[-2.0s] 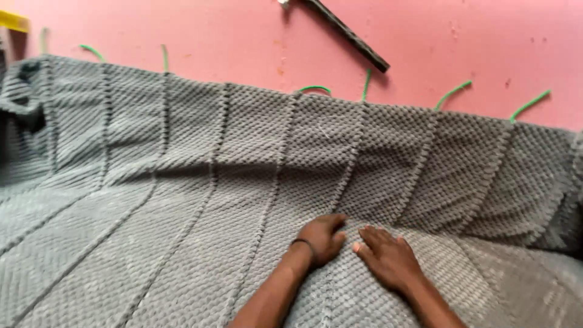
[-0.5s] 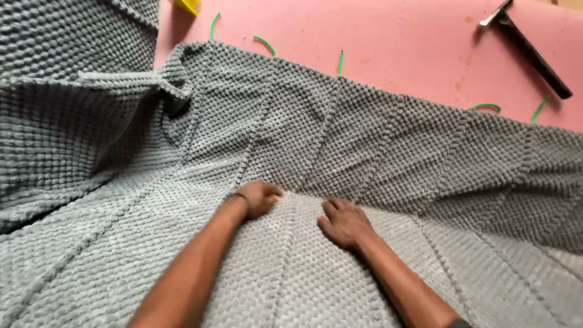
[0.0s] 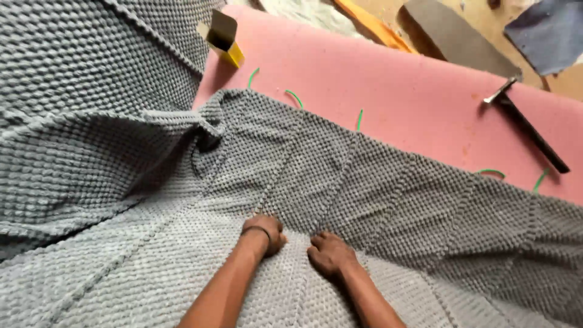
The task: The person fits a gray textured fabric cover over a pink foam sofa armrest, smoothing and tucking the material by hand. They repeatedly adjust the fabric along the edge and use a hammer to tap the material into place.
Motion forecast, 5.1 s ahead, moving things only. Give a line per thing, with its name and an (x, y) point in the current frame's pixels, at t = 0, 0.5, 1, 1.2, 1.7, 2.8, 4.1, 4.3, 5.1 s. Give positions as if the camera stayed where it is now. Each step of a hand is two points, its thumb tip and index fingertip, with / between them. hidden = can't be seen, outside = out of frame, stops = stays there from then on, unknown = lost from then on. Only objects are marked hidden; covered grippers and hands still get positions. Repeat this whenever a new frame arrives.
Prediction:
gray textured fabric cover: (373, 273) (383, 284) outside outside outside outside outside outside outside
left hand: (286, 231)/(280, 228) (300, 262)/(289, 253) outside outside outside outside outside/(2, 318) outside outside
right hand: (307, 244)/(310, 240) (331, 293)/(331, 268) outside outside outside outside outside outside outside

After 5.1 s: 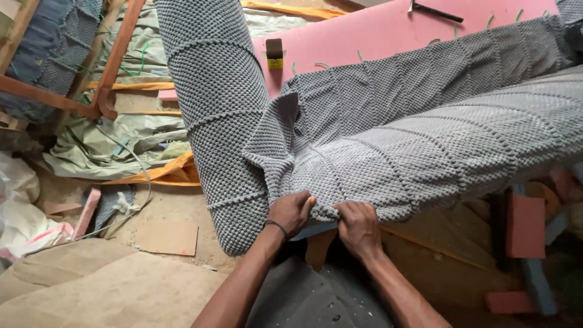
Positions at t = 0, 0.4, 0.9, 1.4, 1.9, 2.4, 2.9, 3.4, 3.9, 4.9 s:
gray textured fabric cover: (414, 137) (416, 134) (414, 132) (416, 134) (411, 135) (419, 129) (435, 119) (438, 118) (430, 106) (417, 129)
left hand: (313, 200)/(305, 207) (317, 227)/(323, 209) (310, 220)/(306, 220) (315, 215)/(301, 221) (319, 242)/(306, 236) (346, 216)/(335, 212) (377, 172)/(362, 162) (387, 167)/(361, 156) (376, 156)/(356, 151) (495, 140)/(461, 132)
right hand: (341, 220)/(332, 209) (339, 216)/(333, 210) (334, 228)/(328, 201) (353, 227)/(342, 222) (360, 245)/(344, 242) (362, 212)/(369, 190) (381, 209)/(378, 180) (432, 147)/(438, 131) (432, 143)/(437, 126) (470, 73)/(472, 70)

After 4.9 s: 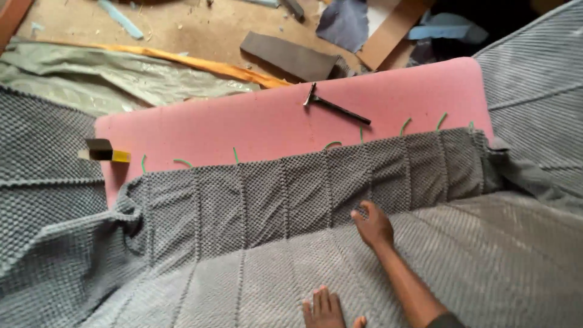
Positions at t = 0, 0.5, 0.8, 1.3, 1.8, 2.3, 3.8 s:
gray textured fabric cover: (305, 251) (308, 249) (310, 248) (314, 247) (331, 248) (331, 248) (345, 242)
black-handled hammer: (338, 109) (334, 104) (331, 101) (346, 256) outside outside (454, 205)
right hand: (353, 213)/(362, 204) (350, 127)/(356, 110) (344, 121)/(348, 114) (366, 274)/(362, 260) outside outside (475, 209)/(465, 200)

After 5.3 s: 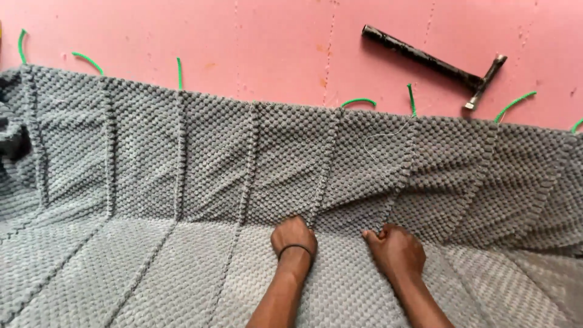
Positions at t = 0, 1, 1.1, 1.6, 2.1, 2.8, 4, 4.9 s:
gray textured fabric cover: (278, 237) (279, 230) (281, 233) (283, 231) (282, 235) (283, 229) (288, 217) (283, 226)
left hand: (314, 236)/(302, 237) (315, 219)/(297, 215) (327, 208)/(304, 202) (309, 185)/(302, 188) (262, 185)/(246, 187) (237, 201)/(229, 199) (241, 218)/(241, 218) (253, 223)/(234, 212)
right hand: (366, 234)/(382, 244) (384, 212)/(386, 219) (391, 193)/(405, 200) (383, 186)/(392, 192) (319, 215)/(328, 218) (299, 232)/(308, 231) (259, 239)/(267, 228) (371, 255)/(367, 237)

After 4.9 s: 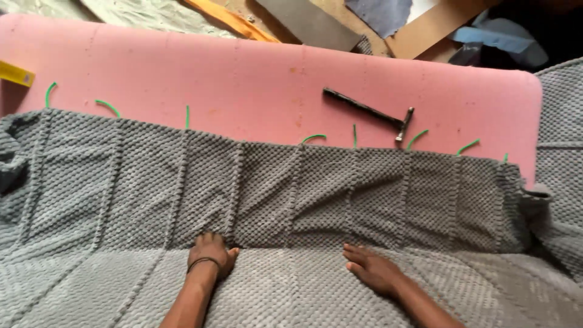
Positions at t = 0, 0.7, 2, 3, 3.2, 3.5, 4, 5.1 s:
gray textured fabric cover: (264, 260) (267, 264) (258, 280) outside outside outside outside outside
left hand: (239, 249)/(219, 242) (343, 263)/(334, 251) (358, 284)/(342, 265) outside outside outside outside outside
right hand: (348, 265)/(343, 252) (360, 250)/(348, 239) (357, 279)/(356, 267) outside outside outside outside outside

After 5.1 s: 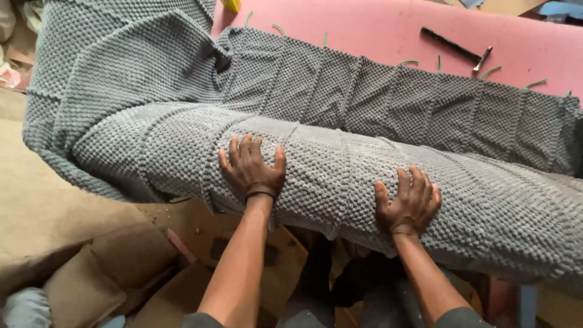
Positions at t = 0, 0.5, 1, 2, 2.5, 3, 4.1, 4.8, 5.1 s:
gray textured fabric cover: (351, 150) (351, 160) (347, 161) (348, 136) (342, 133) (345, 134) (322, 114) (312, 96) (334, 120)
left hand: (280, 149)/(260, 141) (280, 148)/(261, 142) (280, 148)/(261, 143) (286, 152)/(263, 140) (293, 164)/(275, 142) (294, 163)/(277, 141) (243, 137)/(240, 124) (234, 106)/(230, 107) (233, 111)/(229, 111)
right hand: (375, 184)/(399, 172) (374, 184)/(399, 174) (377, 183)/(400, 172) (383, 183)/(403, 169) (380, 185)/(402, 169) (383, 185)/(405, 170) (243, 152)/(266, 133) (236, 138)/(253, 121) (278, 188)/(283, 170)

